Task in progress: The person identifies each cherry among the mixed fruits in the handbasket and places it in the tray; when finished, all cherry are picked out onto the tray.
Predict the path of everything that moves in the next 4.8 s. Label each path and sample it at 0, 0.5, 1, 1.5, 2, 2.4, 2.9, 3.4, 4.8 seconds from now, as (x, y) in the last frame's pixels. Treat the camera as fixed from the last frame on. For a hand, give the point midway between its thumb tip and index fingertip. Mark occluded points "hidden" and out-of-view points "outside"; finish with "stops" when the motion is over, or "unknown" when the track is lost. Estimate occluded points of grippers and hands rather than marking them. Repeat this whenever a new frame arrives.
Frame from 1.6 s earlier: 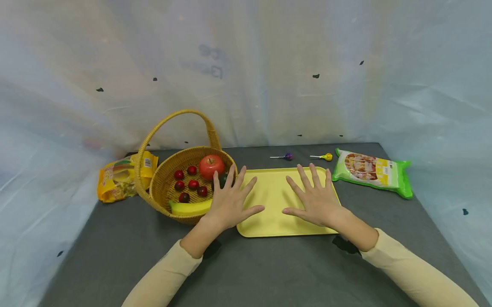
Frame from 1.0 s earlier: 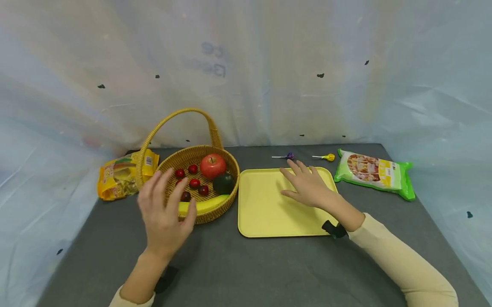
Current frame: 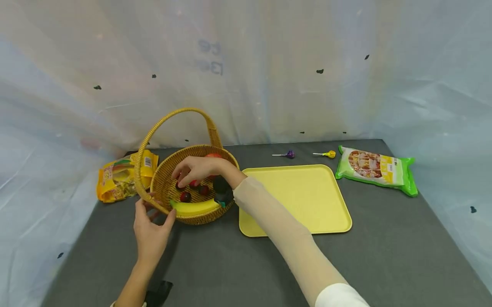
dark red cherry: (185, 197) (185, 197) (185, 198) (225, 147) (249, 169) (249, 174) stops
right hand: (170, 185) (169, 197) (176, 200) (215, 154) (243, 172) (241, 177) (244, 174) (204, 162) (190, 200)

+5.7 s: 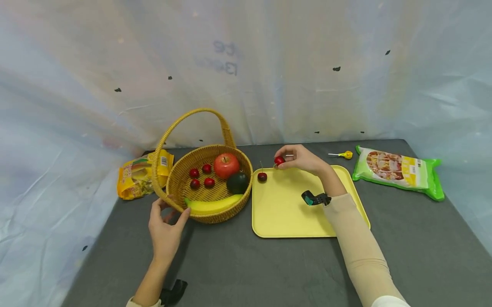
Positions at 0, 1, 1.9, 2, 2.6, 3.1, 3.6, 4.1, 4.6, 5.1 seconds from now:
dark red cherry: (279, 160) (282, 163) (275, 175) stops
right hand: (273, 163) (274, 165) (269, 178) (270, 177) (273, 176) (228, 161) (181, 183) (192, 194) (198, 196) (198, 204)

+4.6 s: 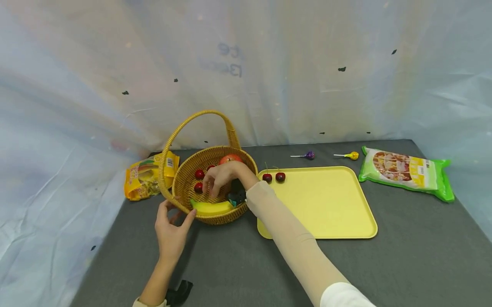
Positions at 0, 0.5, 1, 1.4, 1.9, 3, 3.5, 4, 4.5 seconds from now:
red cherry: (216, 193) (215, 192) (214, 191) (255, 164) (293, 163) (297, 175) stops
right hand: (203, 197) (204, 205) (209, 195) (248, 167) (289, 163) (294, 174) (295, 174) (293, 175) (263, 159)

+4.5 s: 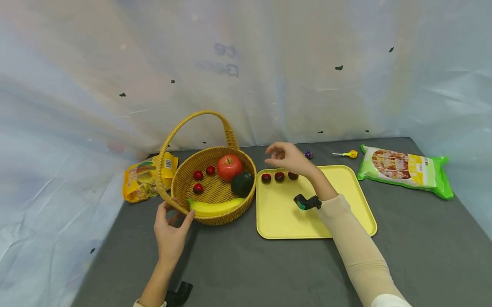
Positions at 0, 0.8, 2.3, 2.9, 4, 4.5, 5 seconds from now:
red cherry: (198, 188) (198, 188) (283, 174) (307, 173) stops
right hand: (261, 159) (185, 187) (278, 175) (301, 174) (299, 175) (298, 176) (296, 172)

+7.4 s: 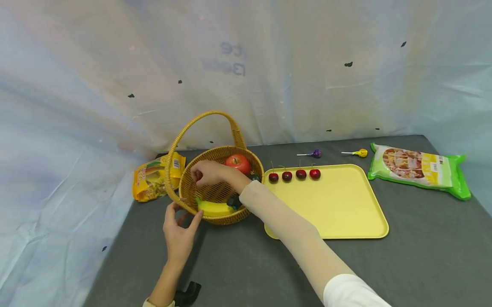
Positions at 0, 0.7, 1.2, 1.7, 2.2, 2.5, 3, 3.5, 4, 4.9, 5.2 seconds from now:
red cherry: (198, 176) (273, 167) (280, 192) (276, 197) stops
red cherry: (218, 170) (218, 170) (218, 170) (218, 170) (218, 170) (218, 170) (218, 170) (218, 170) (218, 170) (205, 188) (204, 197)
right hand: (193, 185) (264, 171) (274, 195) (271, 199) (274, 196) (271, 196) (270, 196) (270, 178) (206, 165) (195, 188) (198, 198)

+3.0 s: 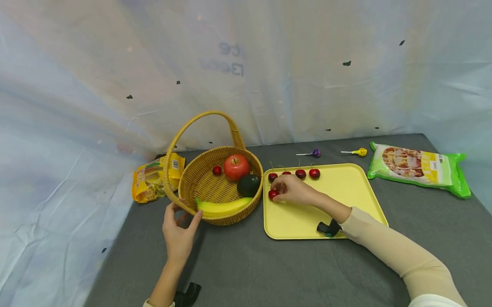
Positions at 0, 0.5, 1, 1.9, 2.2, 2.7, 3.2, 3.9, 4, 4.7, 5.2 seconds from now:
red cherry: (217, 171) (217, 171) (217, 171) (204, 188) (203, 197) (209, 199) (212, 181) (300, 173) (303, 180) (291, 194) (290, 193)
right hand: (270, 196) (269, 178) (205, 166) (194, 189) (197, 199) (202, 202) (206, 182) (289, 176) (291, 183) (285, 199) (283, 197)

